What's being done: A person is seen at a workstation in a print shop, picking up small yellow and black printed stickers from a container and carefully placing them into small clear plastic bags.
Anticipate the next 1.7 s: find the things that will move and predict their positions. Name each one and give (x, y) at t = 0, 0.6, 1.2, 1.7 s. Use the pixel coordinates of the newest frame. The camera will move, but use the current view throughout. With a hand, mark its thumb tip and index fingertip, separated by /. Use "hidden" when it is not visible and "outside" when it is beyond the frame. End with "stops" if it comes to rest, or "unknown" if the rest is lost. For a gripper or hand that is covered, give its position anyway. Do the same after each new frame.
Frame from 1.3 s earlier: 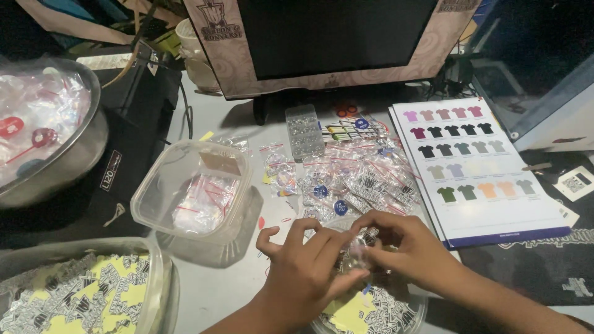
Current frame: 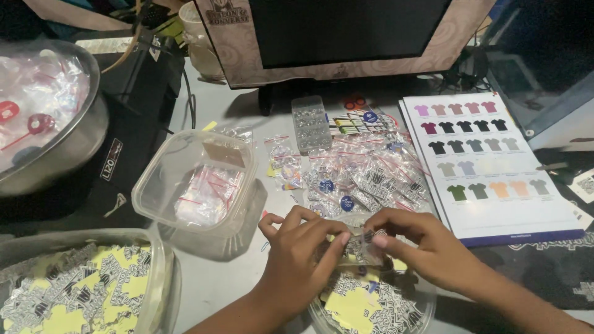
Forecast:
small clear plastic bag with sticker: (360, 247) (357, 235) (358, 231) (367, 233)
left hand: (346, 237)/(347, 237) (342, 242)/(348, 214) (336, 234)/(336, 215) (345, 243)/(345, 218)
right hand: (374, 237)/(363, 239) (368, 245)/(382, 243) (376, 232)/(363, 223) (370, 243)/(379, 242)

